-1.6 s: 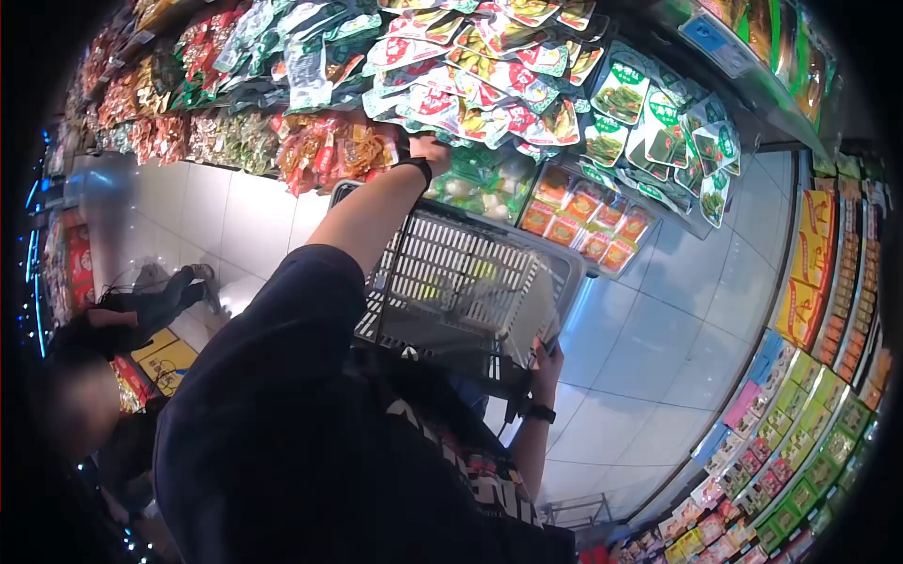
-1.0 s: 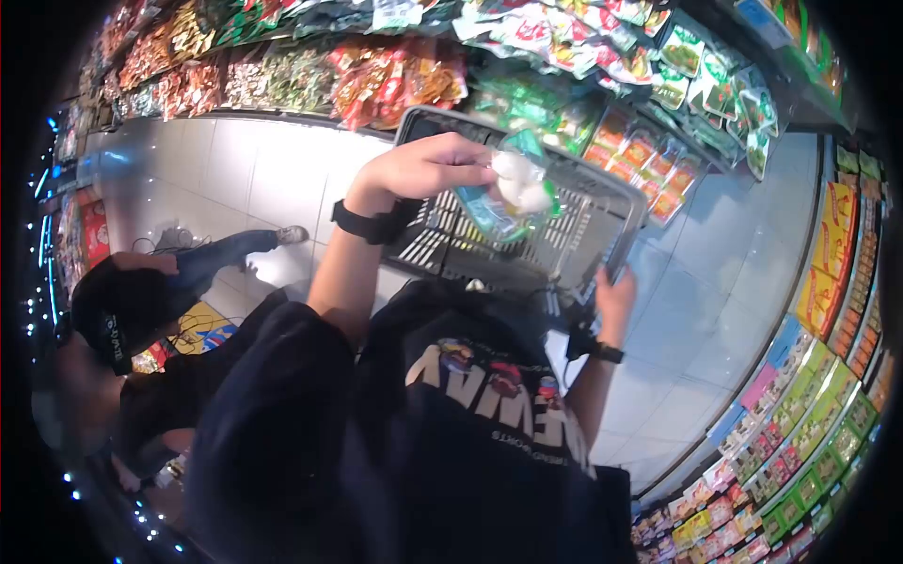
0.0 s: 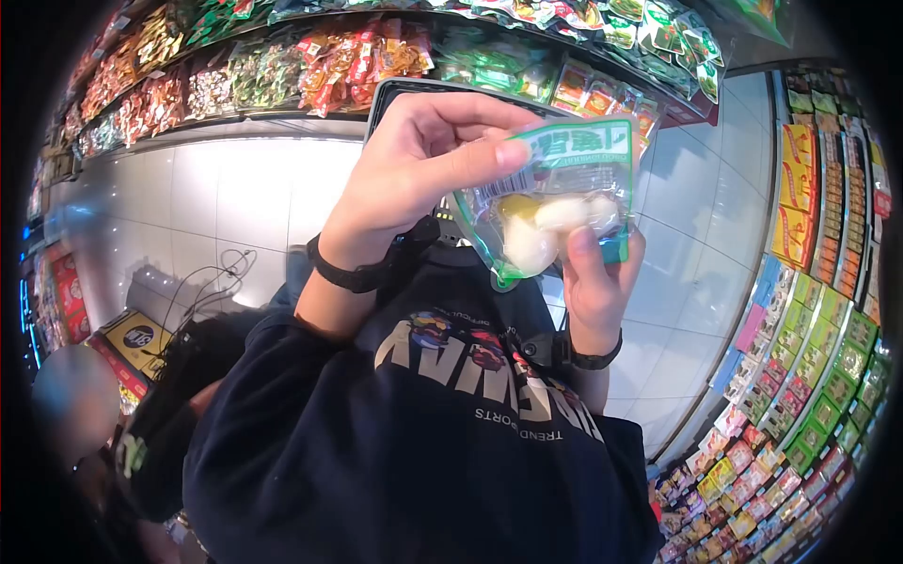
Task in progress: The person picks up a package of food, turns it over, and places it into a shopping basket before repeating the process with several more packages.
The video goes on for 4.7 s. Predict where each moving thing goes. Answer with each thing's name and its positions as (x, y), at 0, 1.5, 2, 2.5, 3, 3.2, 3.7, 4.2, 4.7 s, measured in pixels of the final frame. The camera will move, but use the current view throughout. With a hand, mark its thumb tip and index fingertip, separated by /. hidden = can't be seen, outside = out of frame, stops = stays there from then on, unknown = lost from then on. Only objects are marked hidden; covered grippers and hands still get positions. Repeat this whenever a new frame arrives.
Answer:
clear and green packet of pickled white radish: (550, 200) (606, 173) (582, 204) (580, 188) (613, 140) (629, 144) (645, 149) (655, 168) (666, 161)
left hand: (515, 148)/(540, 129) (549, 210)/(562, 185) (529, 158)/(548, 168) (521, 142)/(536, 152) (615, 250)/(631, 220) (631, 247)/(653, 225) (638, 258)/(654, 233) (640, 274)/(659, 248) (629, 255)/(650, 241)
right hand: (576, 237)/(578, 196) (628, 210)/(668, 172) (589, 255)/(629, 177) (609, 237)/(642, 170) (697, 153)/(715, 102) (734, 150)/(726, 111) (741, 166)/(746, 131) (763, 181)/(771, 150) (756, 181)/(772, 164)

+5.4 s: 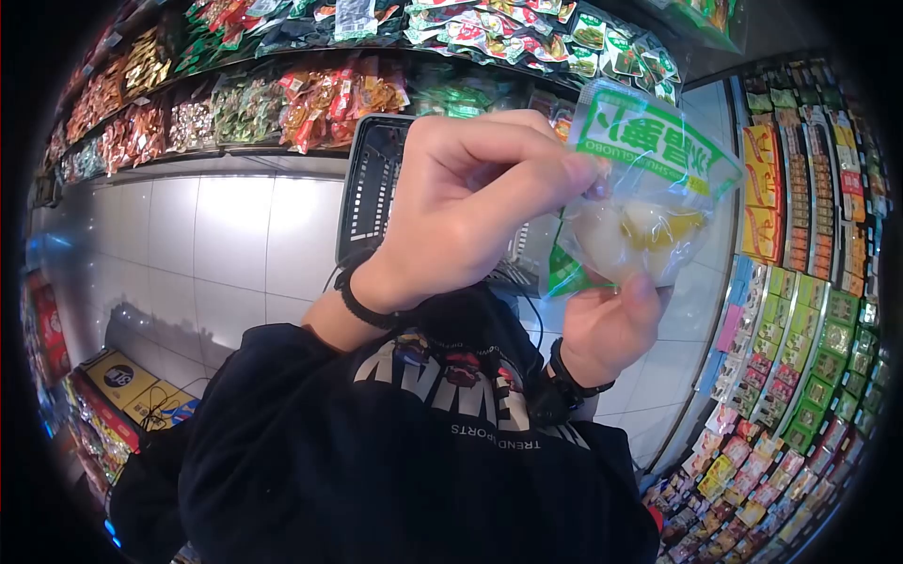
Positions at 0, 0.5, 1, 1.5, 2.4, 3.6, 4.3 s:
clear and green packet of pickled white radish: (642, 193) (633, 198) (549, 260) (543, 270) (550, 260) (609, 246) (601, 207)
left hand: (571, 175)/(593, 183) (546, 171)/(571, 192) (556, 171)/(556, 197) (564, 193)/(560, 219) (577, 187)/(578, 209) (608, 277)/(609, 198) (604, 239)/(601, 164)
right hand: (635, 282)/(649, 202) (625, 290)/(654, 207) (576, 340)/(581, 223) (541, 353)/(572, 242) (541, 338)/(581, 231) (677, 234)/(678, 214) (645, 258)/(658, 200)

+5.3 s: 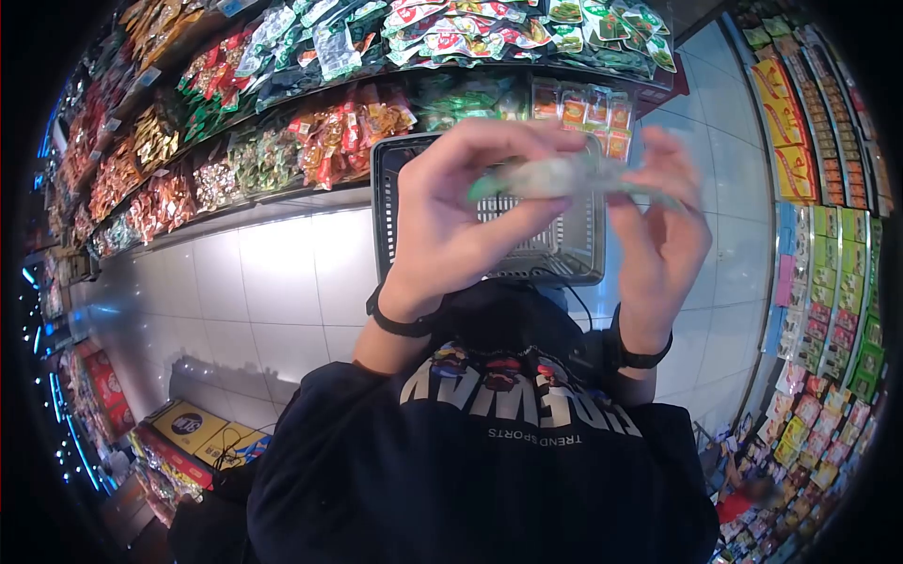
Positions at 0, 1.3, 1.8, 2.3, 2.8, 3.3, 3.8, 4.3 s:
clear and green packet of pickled white radish: (571, 179) (579, 172) (629, 180) (629, 188) (595, 208) (575, 213) (561, 208) (561, 214)
left hand: (566, 204)/(547, 148) (572, 211)/(563, 209) (501, 158)/(498, 111) (551, 238)/(536, 246) (564, 207)/(553, 122) (524, 151)/(532, 148) (489, 134)/(502, 149) (496, 146)/(505, 161)
right hand: (607, 190)/(627, 144) (641, 253)/(633, 189) (629, 215)/(638, 161) (621, 228)/(621, 190) (594, 245)/(612, 184) (574, 260)/(573, 217) (580, 248)/(576, 205) (584, 254)/(589, 211)

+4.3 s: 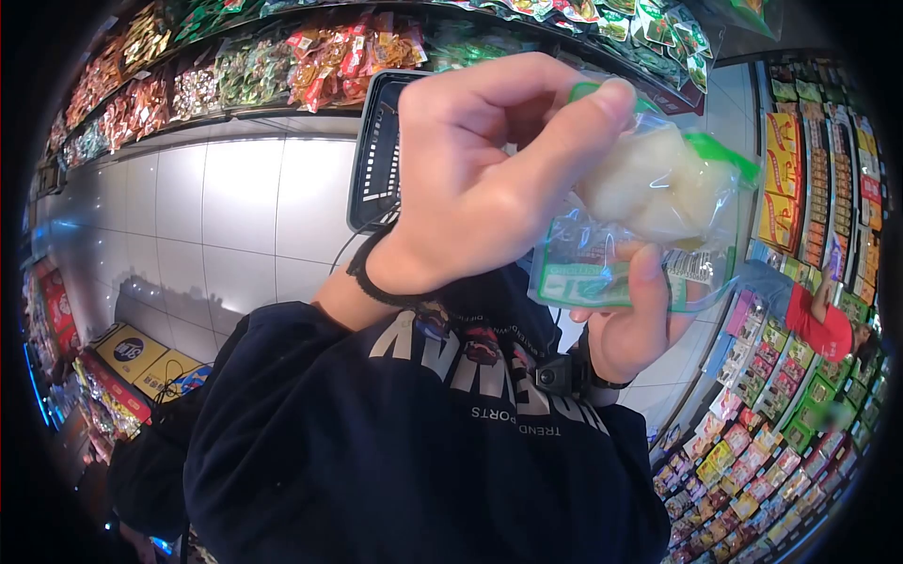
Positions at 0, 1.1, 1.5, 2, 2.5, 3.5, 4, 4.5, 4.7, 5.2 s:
clear and green packet of pickled white radish: (642, 204) (631, 213) (631, 224) (624, 225) (628, 219) (620, 187) (618, 199) (615, 200) (620, 190) (612, 219)
left hand: (617, 105)/(609, 125) (610, 87)/(579, 83) (590, 87)/(590, 113) (592, 85)/(592, 127) (586, 76)/(585, 115) (572, 65)/(568, 91) (558, 75)/(573, 82) (557, 69)/(570, 85) (554, 72)/(571, 77) (501, 200)/(544, 135)
right hand: (643, 252)/(650, 207) (671, 252)/(619, 253) (665, 260)/(617, 258) (674, 267)/(618, 262) (676, 258)/(608, 261) (678, 248)/(621, 237) (638, 278)/(631, 228) (630, 279)/(626, 226) (638, 264)/(620, 207) (627, 267)/(640, 236)

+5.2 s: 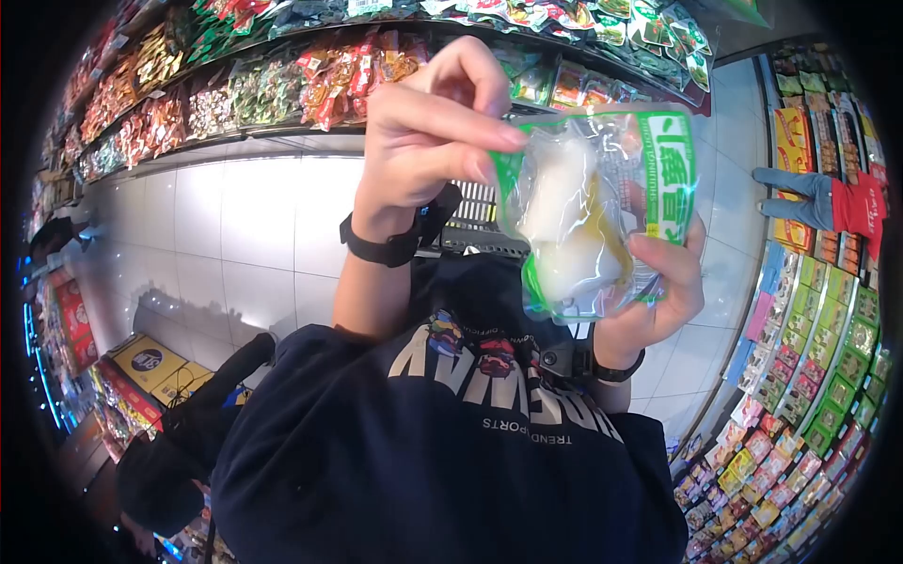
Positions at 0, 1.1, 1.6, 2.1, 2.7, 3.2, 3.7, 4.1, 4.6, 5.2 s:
clear and green packet of pickled white radish: (593, 211) (558, 188) (568, 162) (559, 196) (589, 199) (588, 198) (604, 191) (633, 192) (658, 200) (630, 203)
left hand: (477, 198)/(515, 135) (421, 150)/(469, 126) (542, 102)/(535, 103) (542, 98)/(549, 107) (550, 151)/(556, 146) (543, 127)/(550, 139) (547, 122)/(555, 131) (582, 137)/(586, 139) (616, 173)/(613, 161) (594, 175)/(616, 119)
right hand: (618, 262)/(627, 230) (653, 237)/(660, 190) (578, 197)/(620, 151) (624, 206)/(627, 170) (672, 210)/(671, 198) (689, 211)/(674, 196) (703, 215)/(683, 183) (722, 218)/(693, 185) (700, 235)/(710, 206) (696, 217)/(695, 204)

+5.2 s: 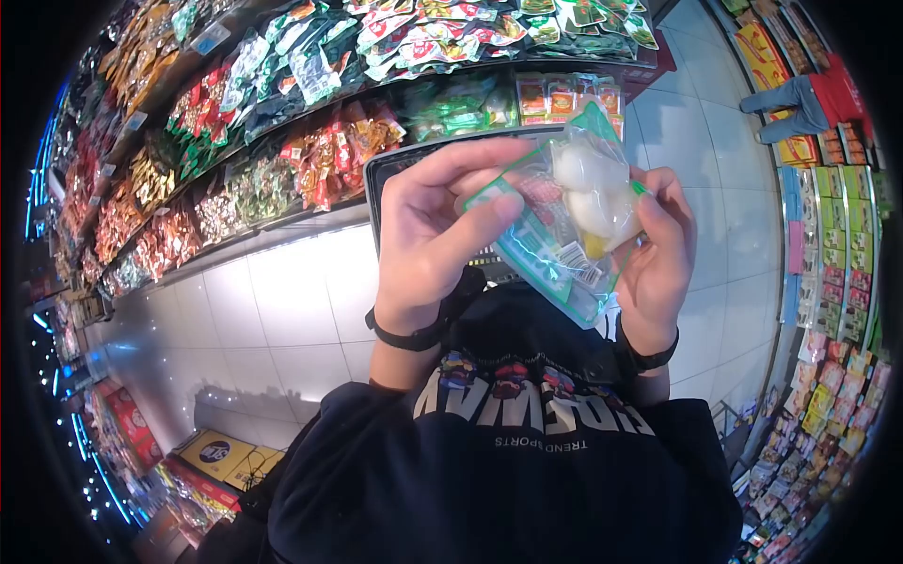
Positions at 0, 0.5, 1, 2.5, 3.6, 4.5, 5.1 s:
clear and green packet of pickled white radish: (567, 214) (544, 213) (556, 206) (569, 212) (525, 225) (493, 171) (507, 163)
left hand: (512, 208)/(521, 145) (476, 196)/(487, 128) (498, 210)/(504, 136) (510, 219)/(519, 183) (482, 185)/(498, 175) (410, 150)/(438, 135) (423, 147)/(448, 131)
right hand: (645, 198)/(644, 183) (622, 204)/(620, 158) (637, 195)/(631, 156) (672, 203)/(627, 171) (582, 220)/(578, 179) (528, 250)/(515, 238) (527, 245)/(512, 238)

